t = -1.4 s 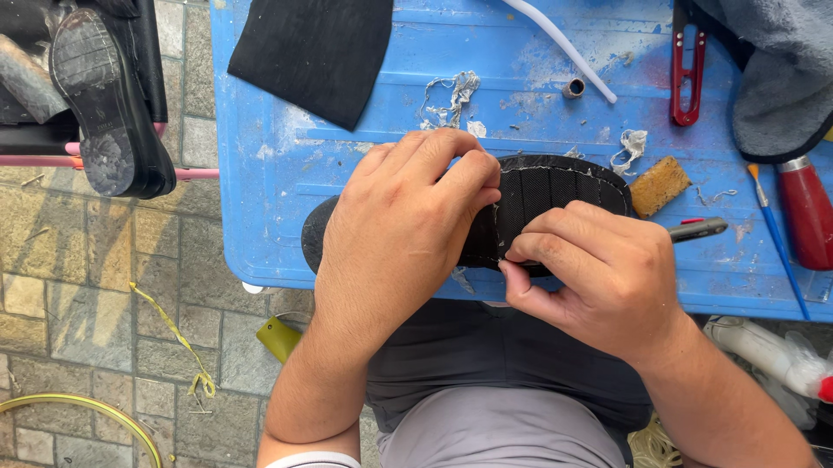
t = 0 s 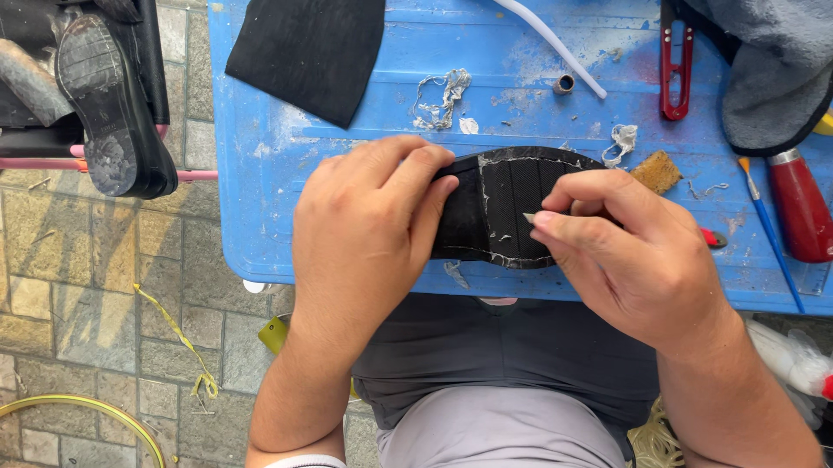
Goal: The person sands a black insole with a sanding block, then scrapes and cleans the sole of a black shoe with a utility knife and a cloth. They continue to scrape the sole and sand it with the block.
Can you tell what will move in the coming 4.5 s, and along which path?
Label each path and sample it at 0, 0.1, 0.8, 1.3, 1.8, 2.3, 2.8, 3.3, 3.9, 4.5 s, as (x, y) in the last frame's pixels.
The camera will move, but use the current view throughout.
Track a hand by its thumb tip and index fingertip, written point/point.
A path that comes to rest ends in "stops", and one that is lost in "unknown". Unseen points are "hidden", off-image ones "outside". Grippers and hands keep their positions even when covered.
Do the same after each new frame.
tan sanding block: (655, 174) (655, 174) (655, 174) (681, 177) (506, 162) (508, 162) (519, 149) (517, 199) (521, 193) (515, 166)
black and red utility knife: (703, 237) (698, 226) (736, 181) (745, 197) (756, 216) stops
left hand: (450, 176)/(442, 158) (455, 182)/(449, 161) (472, 209)/(449, 159) (464, 271)/(463, 147) (469, 269)/(464, 147) (473, 266)/(466, 140) (472, 267)/(465, 142) stops
right hand: (535, 227)/(545, 219) (526, 226)/(525, 215) (688, 165)/(697, 146) (644, 210)/(678, 172) (505, 196)/(485, 161) (509, 195)/(498, 164) (515, 181)/(508, 153) (511, 229)/(499, 210) (514, 225)/(500, 206) (512, 199)/(496, 179)

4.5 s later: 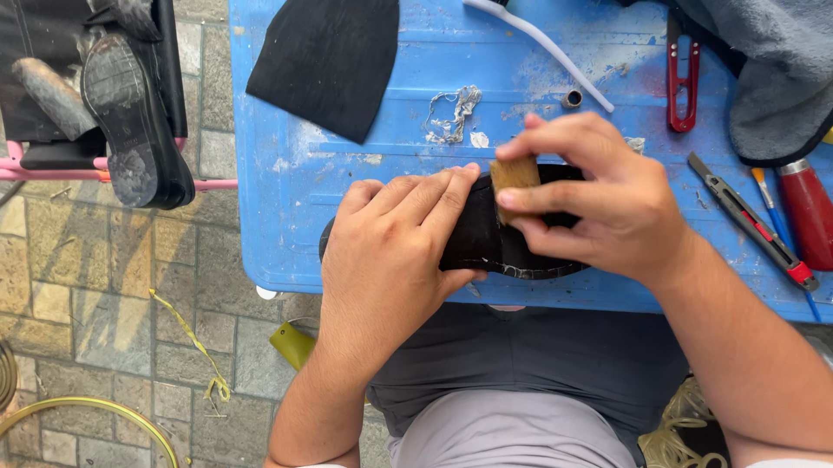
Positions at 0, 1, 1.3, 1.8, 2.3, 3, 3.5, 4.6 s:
tan sanding block: (515, 185) (518, 195) (516, 222) (517, 210) (520, 179) (521, 205) (524, 232) (611, 224)
right hand: (515, 210)/(499, 193) (508, 221)/(497, 203) (511, 244)/(499, 237) (506, 240)/(504, 227) (501, 208)/(508, 191) (520, 236)/(510, 217) (517, 251)/(506, 245) (640, 235)/(643, 159)

